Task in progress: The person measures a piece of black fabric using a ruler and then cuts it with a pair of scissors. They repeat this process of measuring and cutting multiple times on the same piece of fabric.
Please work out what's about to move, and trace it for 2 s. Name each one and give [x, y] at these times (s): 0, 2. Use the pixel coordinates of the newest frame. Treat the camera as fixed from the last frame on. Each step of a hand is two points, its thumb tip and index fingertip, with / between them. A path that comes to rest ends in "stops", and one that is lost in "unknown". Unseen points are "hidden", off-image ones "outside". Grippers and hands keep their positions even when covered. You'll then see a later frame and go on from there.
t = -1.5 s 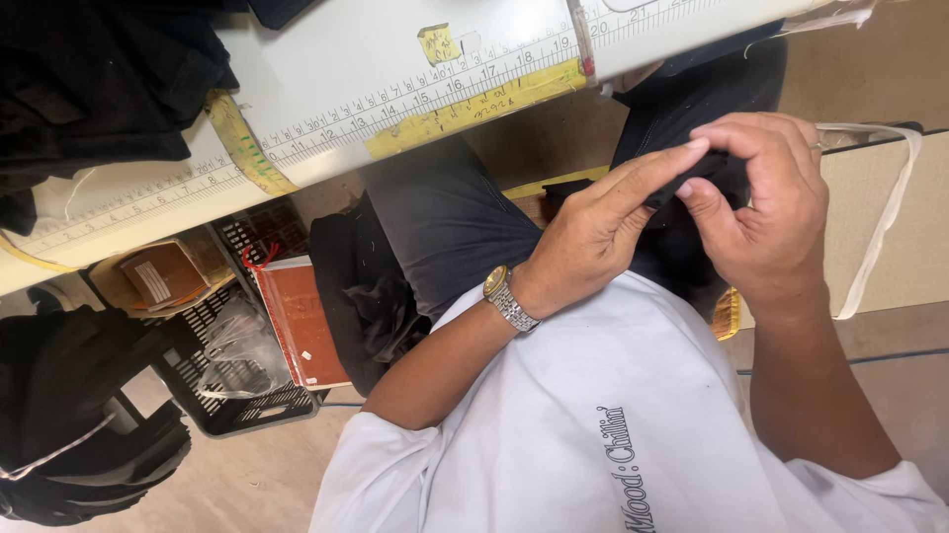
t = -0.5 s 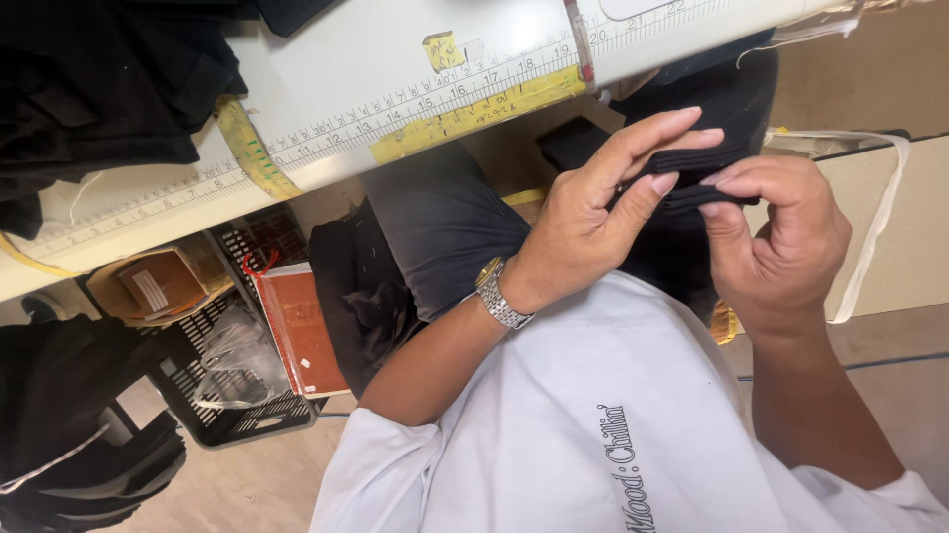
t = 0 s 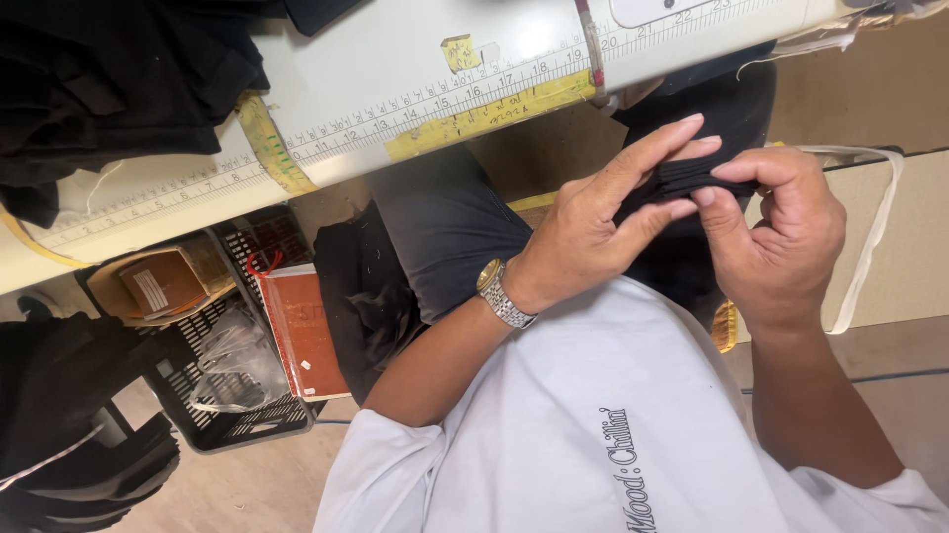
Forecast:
stack of black fabric strips: [685, 184] [515, 33]
left hand: [684, 212]/[692, 121] [302, 81]/[260, 27]
right hand: [709, 180]/[729, 171] outside

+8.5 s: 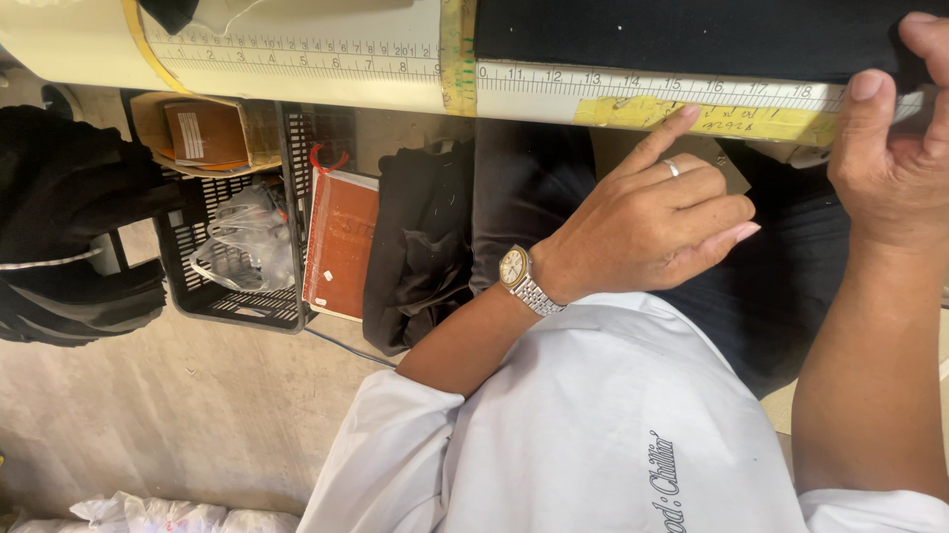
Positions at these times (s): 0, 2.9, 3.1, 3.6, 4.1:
scissors with dark grey handles: hidden [770, 281] [738, 297] [794, 279] [805, 233]
left hand: [750, 218]/[736, 216] [760, 255]/[804, 234] [734, 243]/[765, 256] [808, 154]/[835, 120] [812, 64]/[865, 46]
right hand: [879, 71]/[908, 26] [789, 366]/[805, 361] [826, 380]/[755, 348] [759, 367]/[750, 291] [811, 336]/[750, 253]

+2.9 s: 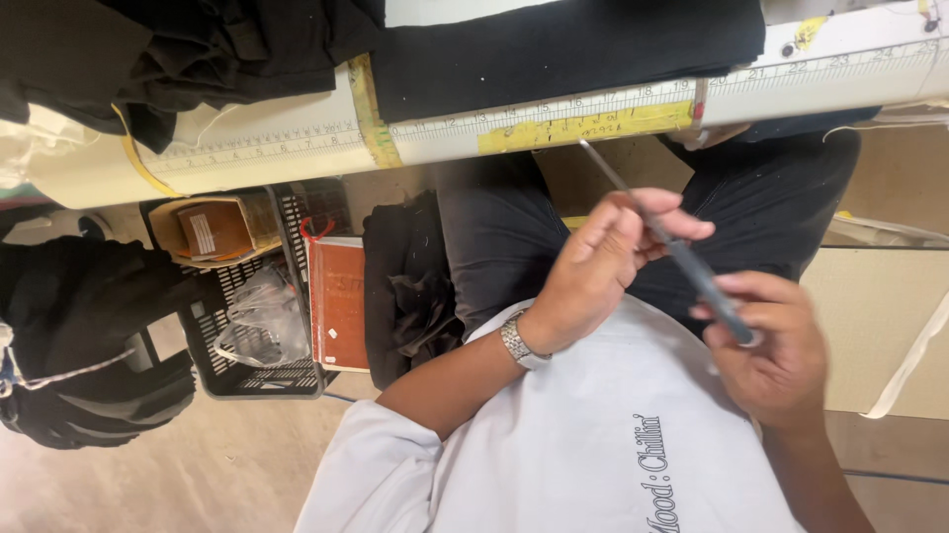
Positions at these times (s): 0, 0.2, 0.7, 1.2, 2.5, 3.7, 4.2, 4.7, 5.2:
scissors with dark grey handles: [675, 249] [635, 266] [700, 244] [680, 201] [667, 180] [661, 181] [704, 236] [815, 320] [767, 318]
left hand: [632, 225]/[674, 202] [606, 220]/[638, 226] [613, 137]/[623, 107] [619, 70]/[639, 50] [625, 38]/[631, 51] [676, 57]/[675, 67] [633, 66]/[656, 69] [667, 70]/[677, 60] [671, 61]/[679, 70]
right hand: [730, 325]/[741, 317] [733, 323]/[674, 310] [688, 329]/[671, 263] [697, 285]/[654, 229] [666, 261]/[642, 204] [631, 208]/[633, 164] [705, 297]/[701, 226] [794, 349]/[827, 331] [770, 333]/[772, 326]

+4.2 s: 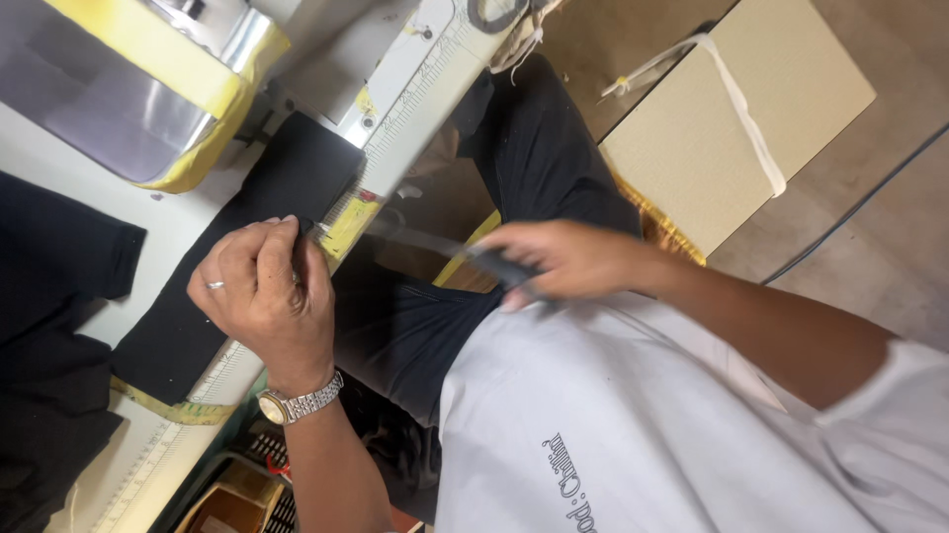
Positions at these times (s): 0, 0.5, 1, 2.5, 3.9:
scissors with dark grey handles: [474, 256] [661, 185] [631, 215] hidden hidden
left hand: [286, 231]/[295, 227] [302, 220]/[300, 211] [296, 215]/[303, 219] [114, 392]/[100, 395] [138, 390]/[115, 404]
right hand: [511, 300]/[473, 246] [670, 217]/[676, 184] [642, 223]/[640, 216] [286, 201]/[274, 198] [311, 152]/[300, 150]

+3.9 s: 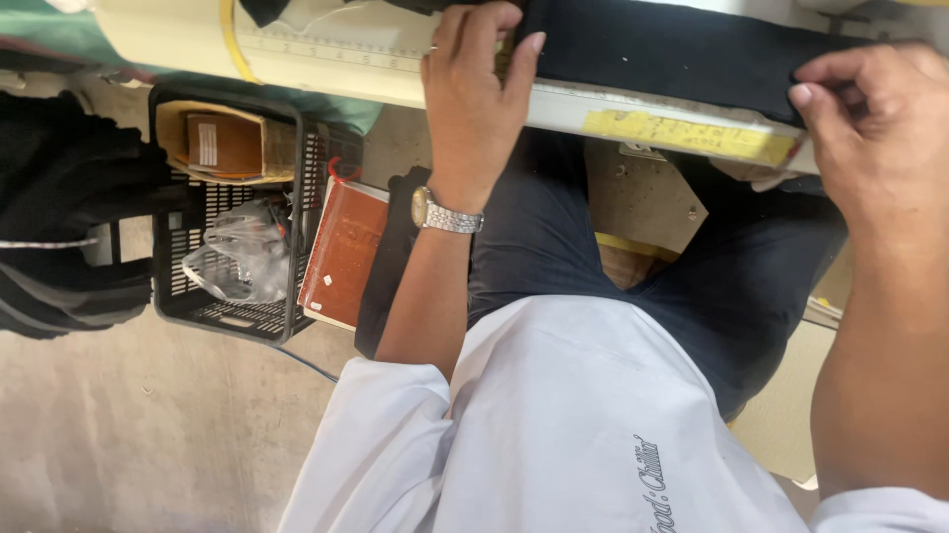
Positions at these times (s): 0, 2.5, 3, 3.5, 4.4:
black fabric strip: [667, 53] outside outside outside outside
left hand: [536, 41]/[518, 27] outside outside outside unknown
right hand: [800, 85]/[806, 75] outside outside outside outside

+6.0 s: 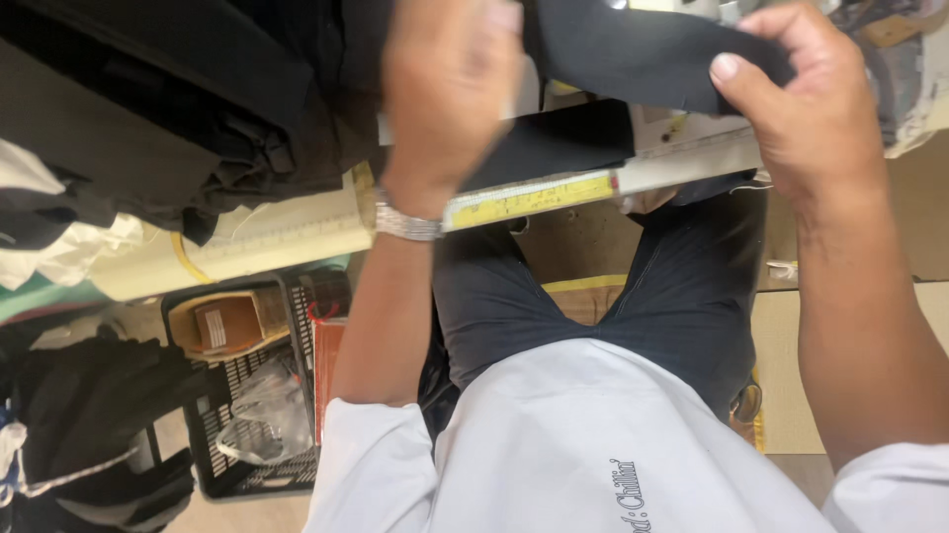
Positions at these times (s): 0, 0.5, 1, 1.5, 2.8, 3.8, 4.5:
black fabric strip: [630, 56] [675, 25] [603, 60] [546, 87] hidden hidden hidden
black fabric strip: hidden hidden hidden [489, 153] [673, 58] [533, 75] [533, 75]
left hand: [487, 23]/[499, 5] [636, 16]/outside [544, 62]/[544, 37] [368, 184]/[368, 184] [638, 53]/[671, 14] [410, 146]/[401, 119] [368, 190]/[375, 185]
right hand: [718, 64]/[732, 44] outside [737, 42]/[771, 50] [574, 137]/[584, 130] [735, 46]/[761, 6] [741, 94]/[769, 71] [579, 141]/[588, 132]

